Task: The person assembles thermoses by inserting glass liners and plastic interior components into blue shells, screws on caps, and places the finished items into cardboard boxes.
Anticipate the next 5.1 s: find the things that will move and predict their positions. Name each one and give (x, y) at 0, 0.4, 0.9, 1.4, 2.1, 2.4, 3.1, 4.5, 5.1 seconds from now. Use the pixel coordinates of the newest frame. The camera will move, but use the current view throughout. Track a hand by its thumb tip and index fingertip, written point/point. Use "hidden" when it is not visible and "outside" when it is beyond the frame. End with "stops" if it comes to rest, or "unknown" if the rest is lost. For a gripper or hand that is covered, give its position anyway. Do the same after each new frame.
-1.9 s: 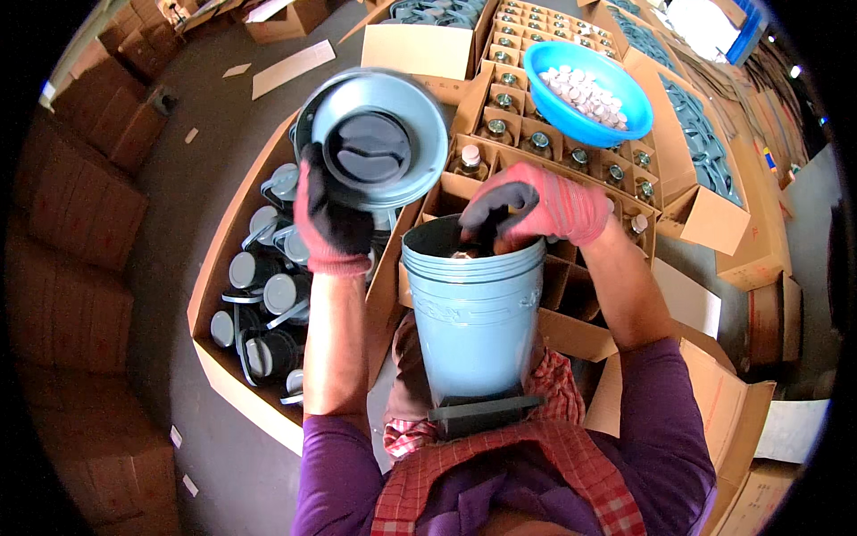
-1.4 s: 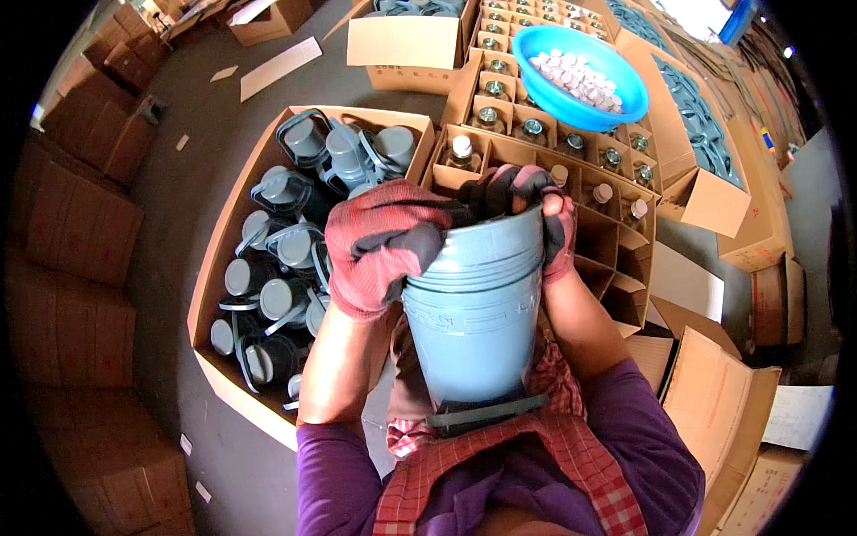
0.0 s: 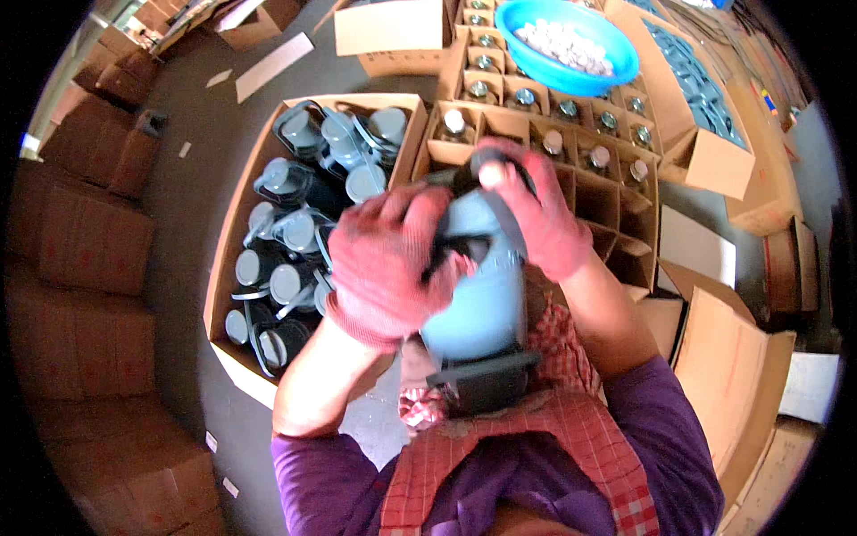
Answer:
blue thermos shell: (474, 301) (475, 301) (457, 292) (462, 362) (488, 357) (494, 305) (372, 217) (315, 183) (315, 183)
round blue thermos base cap: (462, 212) (450, 183) (456, 183) (456, 259) (490, 264) (506, 177) (294, 151) hidden hidden
left hand: (457, 257)/(444, 197) (452, 256)/(438, 182) (321, 166)/(413, 147) (427, 201)/(496, 186) (520, 272)/(531, 252) (442, 290)/(455, 278) (360, 227)/(369, 222) (303, 209)/(289, 179) (301, 190)/(294, 179)
right hand: (481, 174)/(475, 156) (499, 140)/(462, 132) (559, 126)/(489, 133) (525, 277)/(463, 262) (507, 287)/(477, 249) (551, 170)/(533, 143) (532, 320)/(534, 268) (341, 228)/(326, 200) (344, 235)/(329, 205)

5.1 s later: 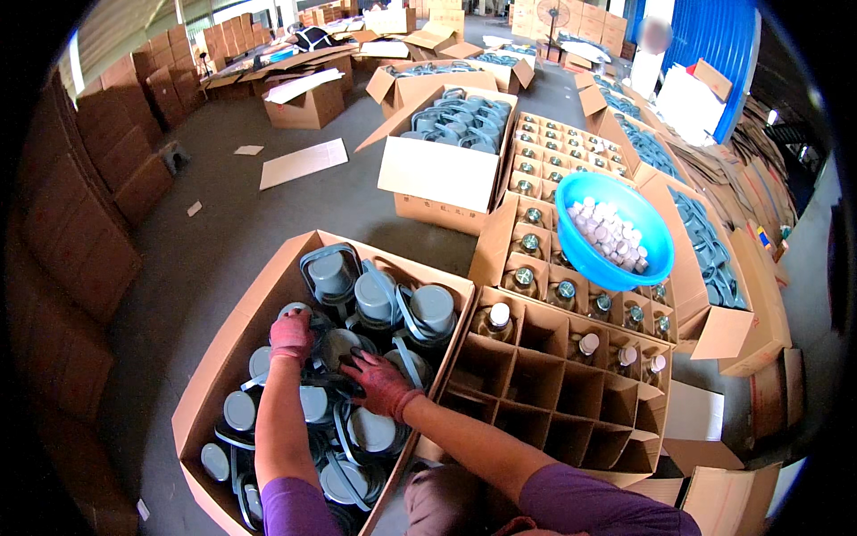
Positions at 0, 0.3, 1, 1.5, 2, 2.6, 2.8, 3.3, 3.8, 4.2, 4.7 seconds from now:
blue thermos shell: (296, 322) (275, 320) (495, 491) (500, 514) (530, 506) (524, 488) (524, 488) (524, 488) (524, 488) (524, 488) (534, 501)
round blue thermos base cap: hidden hidden (485, 411) (475, 439) (521, 432) (491, 362) (489, 358) (449, 341) (423, 317) (365, 399) (449, 356)
silver glass liner: (585, 347) (585, 347) (585, 347) (585, 347) (585, 347) (585, 347) (577, 345) (580, 342) (575, 335) (596, 386) (544, 458)
left hand: (312, 335)/(307, 320) (260, 301)/(250, 282) outside (401, 375)/(433, 349) (362, 423)/(448, 361) (498, 391)/(468, 339) (483, 363)/(455, 335) (402, 333)/(428, 329) (485, 309)/(527, 291) (369, 349)/(400, 313) (396, 397)/(397, 350)
right hand: (353, 402)/(342, 367) (348, 396)/(340, 364) (525, 377)/(502, 369) (521, 452)/(508, 420) (590, 445)/(531, 385) (515, 340)/(520, 328) (560, 352)/(575, 325) (561, 350)/(581, 316) (598, 437)/(590, 397) (659, 310)/(621, 278) (543, 446)/(529, 421)

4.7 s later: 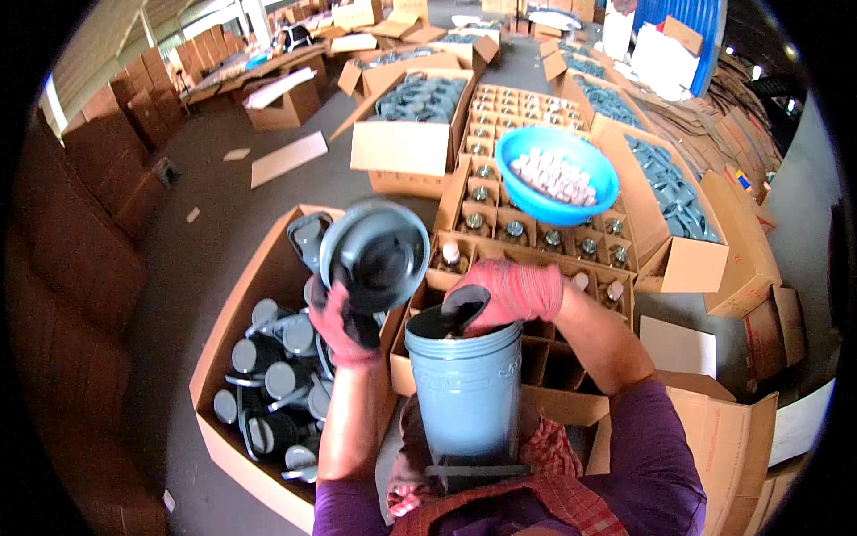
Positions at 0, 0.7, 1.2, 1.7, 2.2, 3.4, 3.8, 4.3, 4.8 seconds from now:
blue thermos shell: (467, 389) (482, 398) (476, 403) (488, 393) (467, 395) (504, 418) (512, 411) (453, 400) (396, 392)
round blue thermos base cap: (375, 256) (483, 326) (476, 331) (492, 317) (463, 318) (519, 366) (534, 335) (432, 308) (307, 325)
left hand: (338, 283)/(342, 257) (479, 388)/(474, 323) (490, 369)/(484, 315) (506, 345)/(489, 312) (440, 347)/(435, 317) (495, 379)/(516, 367) (464, 385)/(467, 381) (403, 401)/(408, 394) (361, 407)/(364, 396)
right hand: (463, 331)/(453, 314) (536, 283)/(504, 300) (526, 309)/(500, 302) (544, 269)/(483, 264) (550, 307)/(481, 284) (541, 383)/(510, 357) (525, 343)/(538, 322) (535, 401)/(507, 357) (524, 449)/(531, 426)

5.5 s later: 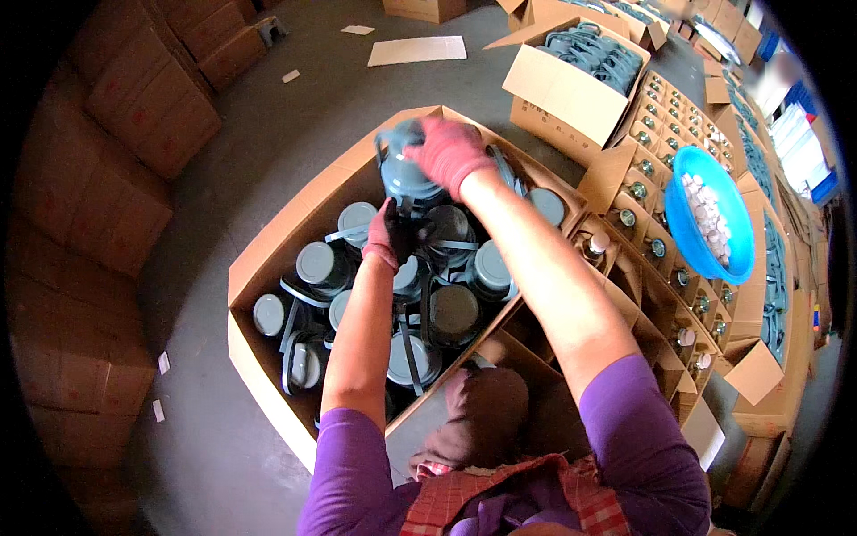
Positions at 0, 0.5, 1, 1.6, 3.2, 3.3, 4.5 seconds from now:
blue thermos shell: (412, 172) (392, 186) stops
blue thermos shell: (449, 154) (446, 144) (437, 150) (600, 360) (590, 436) stops
round blue thermos base cap: hidden hidden hidden (666, 194) (621, 310) (621, 312) (524, 204)
silver glass liner: (683, 338) (683, 338) (683, 338) (683, 338) (683, 338) (683, 338) (672, 227)
left hand: (400, 195)/(417, 193) (427, 147)/(414, 118) (428, 160)/(420, 146) (489, 516)/(517, 518) (610, 339)/(608, 275) (609, 341)/(609, 278) (605, 207)/(631, 201)
right hand: (408, 157)/(421, 136) (499, 243)/(502, 225) (489, 251)/(494, 231) (658, 208)/(617, 186) (652, 293)/(657, 283) (658, 297)/(665, 290) (741, 299)/(751, 226)

